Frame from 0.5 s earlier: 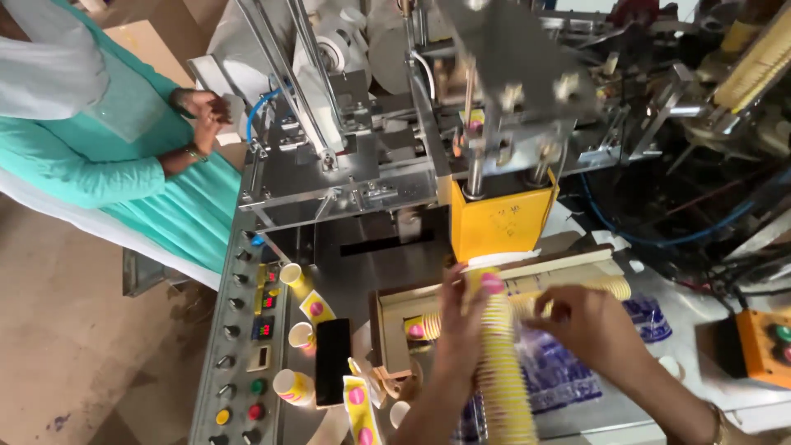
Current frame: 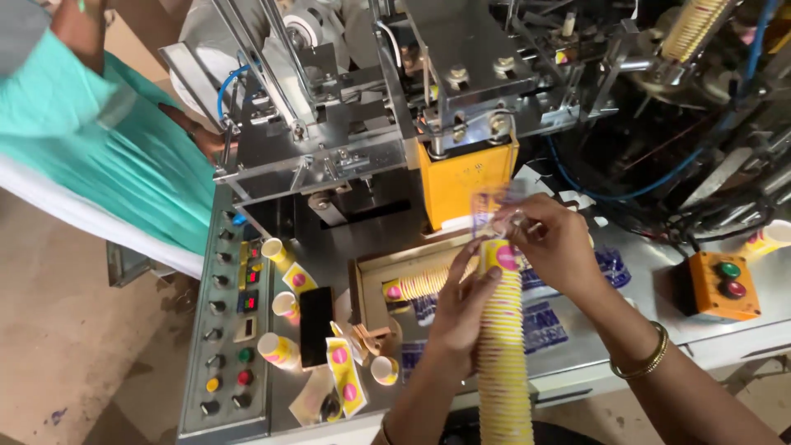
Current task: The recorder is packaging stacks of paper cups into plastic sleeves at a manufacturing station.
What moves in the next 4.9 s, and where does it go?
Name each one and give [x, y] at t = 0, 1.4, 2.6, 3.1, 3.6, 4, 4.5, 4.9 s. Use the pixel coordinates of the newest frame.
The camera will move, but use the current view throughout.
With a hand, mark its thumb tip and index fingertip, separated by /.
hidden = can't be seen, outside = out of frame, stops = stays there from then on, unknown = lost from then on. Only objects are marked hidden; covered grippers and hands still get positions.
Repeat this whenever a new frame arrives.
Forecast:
stack of yellow paper cups in a plastic sleeve: [503, 346] [538, 436] [601, 403] [593, 396] [602, 418] [565, 392] [514, 405] [522, 379]
left hand: [500, 274]/[491, 243] [516, 421]/[507, 419] [600, 366]/[587, 358] [553, 381]/[551, 375] [553, 390]/[576, 377] [512, 393]/[523, 353] [479, 381]/[486, 401] [515, 348]/[513, 346]
right hand: [504, 228]/[507, 218] outside [620, 356]/[638, 352] [635, 371]/[630, 361] [652, 405]/[670, 413] [619, 387]/[616, 390] [596, 413]/[591, 407] [547, 370]/[538, 367]

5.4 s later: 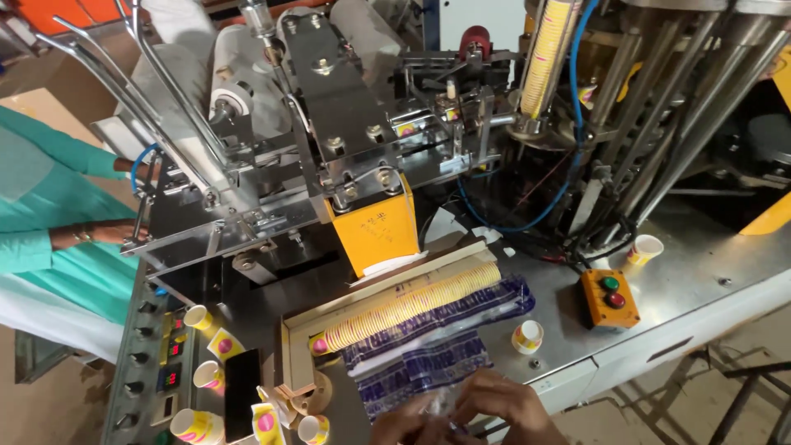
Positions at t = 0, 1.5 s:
stack of yellow paper cups in a plastic sleeve: [438, 410] [390, 440]
left hand: [436, 416]/[427, 406] [345, 441]/[344, 428]
right hand: [456, 433]/[462, 424] [431, 417]/[443, 422]

